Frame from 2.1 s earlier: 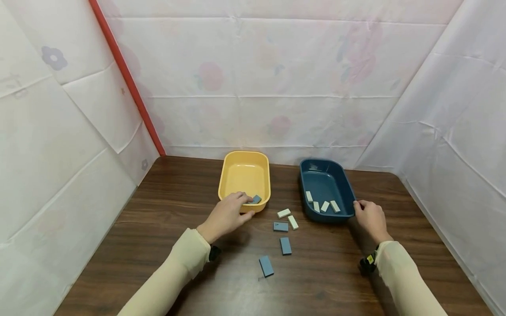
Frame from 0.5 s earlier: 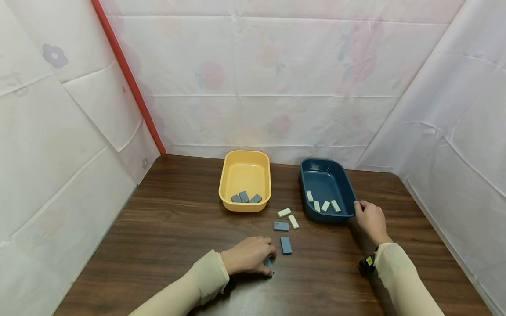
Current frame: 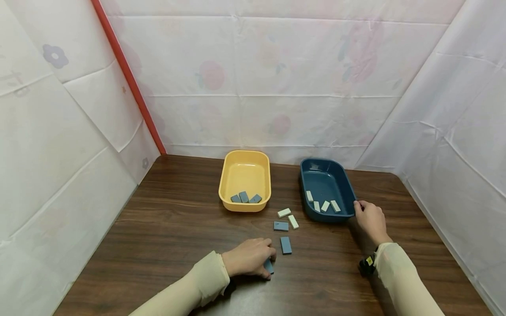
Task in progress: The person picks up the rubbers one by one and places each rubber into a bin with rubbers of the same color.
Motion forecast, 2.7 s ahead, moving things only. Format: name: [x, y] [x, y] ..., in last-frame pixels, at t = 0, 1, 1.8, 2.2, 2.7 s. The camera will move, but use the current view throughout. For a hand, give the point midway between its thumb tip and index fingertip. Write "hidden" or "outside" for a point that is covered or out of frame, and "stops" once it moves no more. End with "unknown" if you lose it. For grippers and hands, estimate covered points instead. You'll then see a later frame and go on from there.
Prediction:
blue-grey rubber: [269, 265] [267, 248] [255, 206] [245, 190] [236, 185]
left hand: [265, 273] [265, 251] [252, 210] [243, 195] [233, 189]

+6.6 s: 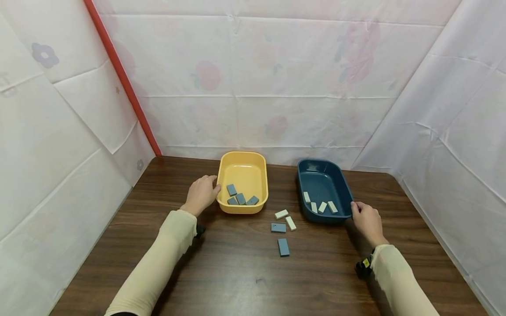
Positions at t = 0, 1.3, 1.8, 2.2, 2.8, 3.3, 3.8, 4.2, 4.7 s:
right hand: [347, 207] [350, 195] [334, 195] [322, 196] [305, 202] [292, 209] [284, 218] [284, 223] [282, 224]

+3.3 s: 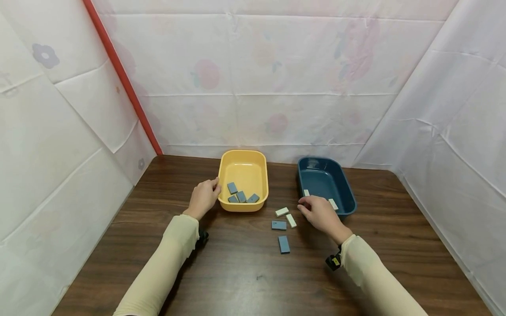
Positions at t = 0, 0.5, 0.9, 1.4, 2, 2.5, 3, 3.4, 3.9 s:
white rubber: [291, 220] [291, 220] [291, 220] [290, 218] [290, 218] [297, 208] [315, 186] stops
right hand: [292, 207] [285, 215] [285, 221] [282, 222] [284, 222] [291, 209] [309, 189] [312, 187] [312, 191]

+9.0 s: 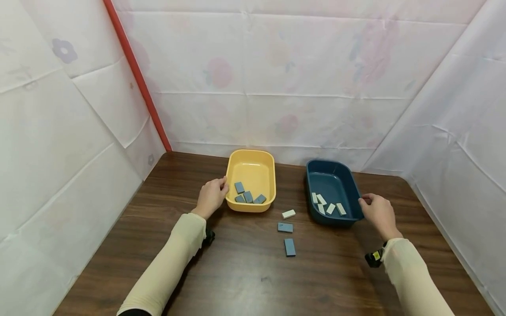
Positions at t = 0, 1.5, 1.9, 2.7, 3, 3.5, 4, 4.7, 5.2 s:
blue-grey rubber: [285, 227] [285, 227] [285, 227] [285, 227] [285, 227] [287, 228] [287, 228] [287, 227] [287, 216]
left hand: [220, 181] [243, 188] [264, 204] [279, 229] [279, 232] [279, 232] [279, 231] [279, 230] [280, 218]

